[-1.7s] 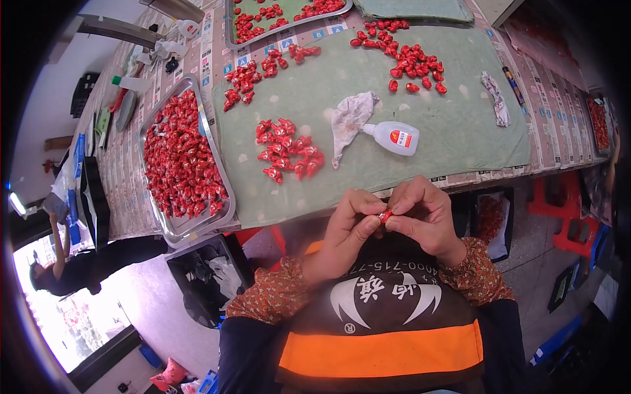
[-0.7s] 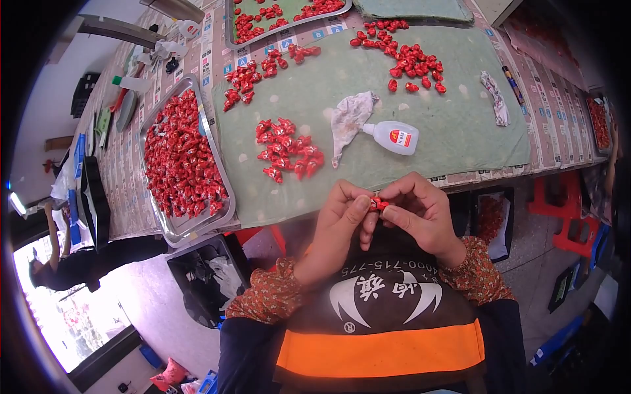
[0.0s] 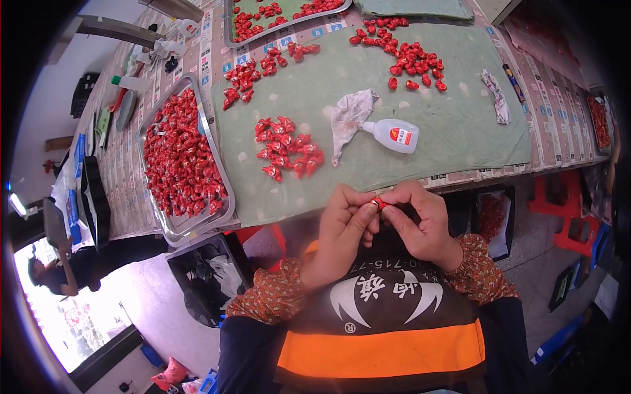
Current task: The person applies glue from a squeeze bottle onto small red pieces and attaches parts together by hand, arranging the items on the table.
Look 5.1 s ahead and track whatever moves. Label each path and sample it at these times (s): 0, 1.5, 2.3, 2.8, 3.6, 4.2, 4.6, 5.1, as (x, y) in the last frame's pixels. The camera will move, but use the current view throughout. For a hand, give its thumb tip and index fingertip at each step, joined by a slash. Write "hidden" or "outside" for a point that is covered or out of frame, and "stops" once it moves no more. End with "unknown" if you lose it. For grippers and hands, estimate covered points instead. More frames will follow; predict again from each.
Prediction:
stained white rag: (350, 116) (350, 116) (350, 116) (350, 116) (350, 116) (345, 105) (334, 106) (281, 119)
small red figurine: (378, 202) (377, 197) (212, 204) hidden hidden hidden hidden hidden
handful of red figurines: (287, 146) (287, 146) (287, 146) (287, 146) (291, 135) (293, 125) (286, 124) (269, 135)
left hand: (370, 206)/(370, 201) (371, 206)/(368, 195) (217, 207)/(212, 199) (206, 216)/(204, 207) (330, 159)/(300, 110) (307, 139)/(292, 127) (288, 128)/(275, 124) (256, 120)/(265, 124)
right hand: (388, 212)/(386, 202) (388, 202)/(391, 201) (385, 194)/(380, 184) (381, 193)/(376, 185) (385, 187)/(380, 181) (386, 189)/(382, 182) (385, 189)/(381, 184) (303, 135)/(284, 110)

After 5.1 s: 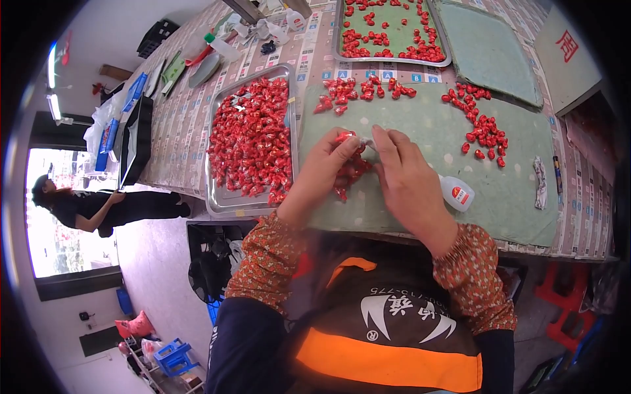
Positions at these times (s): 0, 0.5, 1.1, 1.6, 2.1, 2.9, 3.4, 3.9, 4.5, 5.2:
white squeeze glue bottle: (456, 193) (456, 193) (456, 193) (456, 193) (456, 193) (451, 189) (449, 189) (470, 191) (483, 185) (494, 212)
stained white rag: (369, 144) (393, 142) (403, 143) (403, 143) (403, 143) (403, 143) (403, 143) (413, 153) (420, 150) (420, 150)
handful of red figurines: (350, 153) (335, 147) (225, 160) hidden hidden hidden hidden hidden hidden hidden
cluster of red cone-shaped pieces: (339, 95) (339, 95) (339, 95) (339, 95) (339, 95) (339, 95) (361, 86) (400, 122) (375, 132) (384, 126)
left hand: (353, 138)/(356, 143) (327, 131)/(335, 138) (225, 154)/(222, 155) (301, 177)/(295, 161) (356, 172)/(348, 168) (322, 128)/(317, 117) (372, 97)/(354, 74) (401, 135)/(404, 110) (420, 129)/(426, 121) (428, 168)/(435, 177)
right hand: (388, 167)/(383, 140) (401, 162)/(397, 149) (400, 180)/(399, 167) (405, 194)/(404, 182) (413, 216)/(413, 205) (459, 204)/(463, 183) (446, 202)/(453, 171) (467, 197)/(481, 169) (477, 191)/(488, 166) (492, 217)/(495, 199)

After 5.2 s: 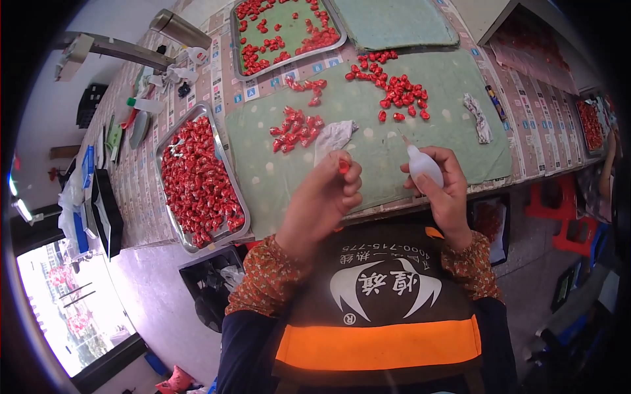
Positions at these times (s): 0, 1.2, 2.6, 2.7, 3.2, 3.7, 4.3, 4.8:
white squeeze glue bottle: (424, 168) (404, 214) (395, 213) stops
red cone-shaped piece: (343, 166) (349, 188) (348, 189) (349, 189) (350, 191) (353, 193) (355, 194) (350, 192)
left hand: (332, 159)/(344, 163) (339, 182)/(352, 183) (335, 184)/(350, 186) (336, 184)/(351, 186) (337, 184)/(352, 189) (341, 188)/(358, 189) (340, 190)/(358, 189) (339, 188)/(349, 187)
right hand: (420, 175)/(420, 156) (393, 226)/(401, 200) (384, 223)/(390, 200) stops

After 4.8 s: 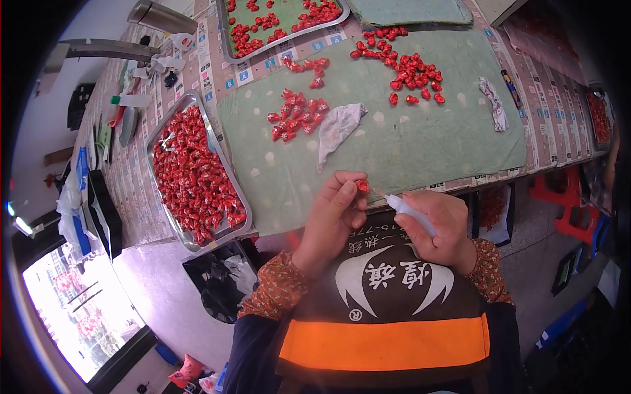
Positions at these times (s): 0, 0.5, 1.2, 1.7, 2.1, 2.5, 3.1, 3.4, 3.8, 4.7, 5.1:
white squeeze glue bottle: (413, 215) (420, 215) (374, 151) (377, 145) stops
red cone-shaped piece: (362, 186) (361, 185) (313, 174) (325, 172) (339, 170) (347, 177) (360, 181) (362, 185) (363, 192) (369, 195) (368, 196)
small rounded red piece: hidden hidden (392, 99) (392, 99) (388, 95) (381, 125) (364, 187) (364, 190) (368, 196) (377, 197) (373, 204)
left hand: (350, 183)/(361, 180) (349, 184)/(357, 174) (298, 174)/(315, 166) (309, 171)/(326, 164) (323, 170)/(342, 163) (330, 176)/(349, 170) (343, 178)/(361, 177) (346, 182)/(359, 182) (351, 192)/(357, 191) (357, 190)/(364, 183) (359, 192)/(366, 185)
right hand: (400, 219)/(409, 200) (405, 219)/(415, 197) (373, 158)/(373, 135) (402, 109)/(402, 97) (390, 104)/(395, 96) (400, 103)/(403, 97) (377, 192)/(379, 185) (375, 194)/(376, 187) (375, 201)/(378, 195) (381, 202)/(383, 190) (379, 214)/(382, 204)

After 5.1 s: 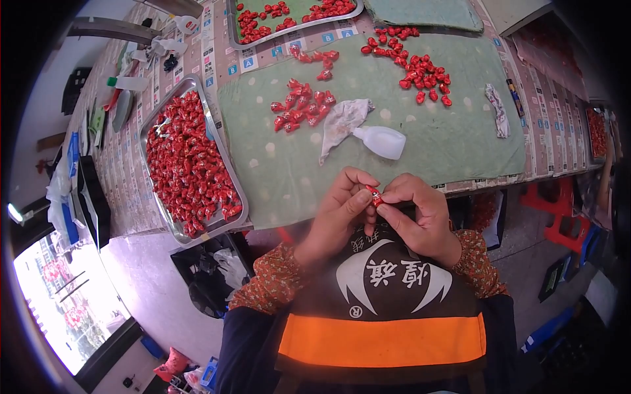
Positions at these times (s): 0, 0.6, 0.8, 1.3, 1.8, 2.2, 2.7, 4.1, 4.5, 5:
white squeeze glue bottle: (384, 142) (384, 142) (384, 142) (384, 142) (384, 142) (384, 142) (384, 142) (372, 135) (407, 138) (427, 189)
red cone-shaped piece: (374, 193) (378, 207) (379, 206) (379, 205) (371, 189) (373, 186) (373, 189) hidden hidden (296, 158)
small rounded red piece: (379, 201) (383, 207) (384, 207) (384, 205) (381, 188) (379, 188) (378, 191) hidden hidden (303, 155)
red cone-shaped piece: hidden hidden hidden hidden hidden hidden hidden hidden (311, 127) (347, 165)
left hand: (365, 188)/(371, 182) (368, 205)/(369, 201) (369, 205)/(369, 202) (369, 204)/(371, 200) (368, 192)/(373, 183) (365, 186)/(366, 186) (369, 193)/(368, 190) (290, 124)/(284, 115) (302, 119)/(307, 111) (333, 151)/(350, 158)
right hand: (384, 212)/(388, 201) (382, 216)/(397, 208) (383, 215)/(399, 209) (385, 212)/(396, 203) (389, 191)/(390, 185) (385, 195)/(385, 184) (386, 197)/(387, 190) (383, 148)/(375, 121) (399, 147)/(400, 121) (420, 195)/(420, 164)

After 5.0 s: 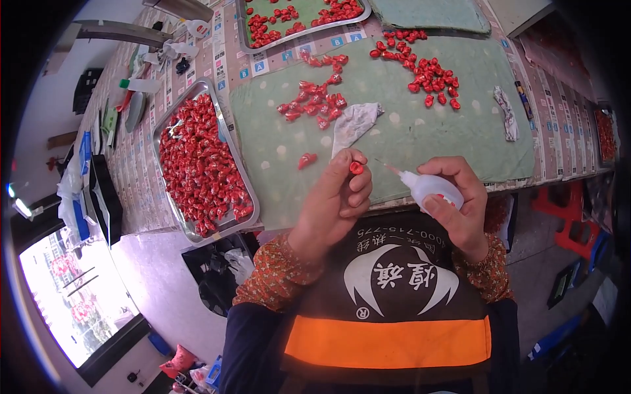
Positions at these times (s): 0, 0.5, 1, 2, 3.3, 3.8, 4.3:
white squeeze glue bottle: (434, 192) (430, 204) (426, 206) (419, 222) (418, 216) (418, 218) (415, 221)
red cone-shaped piece: (356, 168) (364, 176) (363, 177) (365, 186) (372, 188) (369, 185) (368, 185)
left hand: (342, 154)/(359, 162) (348, 170)/(363, 165) (351, 175)/(370, 172) (351, 181)/(367, 180) (358, 184)/(374, 183) (355, 182)/(368, 183) (357, 186)/(366, 174)
right hand: (426, 198)/(427, 167) (414, 212)/(421, 185) (416, 213)/(421, 186) (407, 228)/(412, 204) (407, 221)/(412, 199) (406, 223)/(413, 200) (405, 226)/(411, 204)

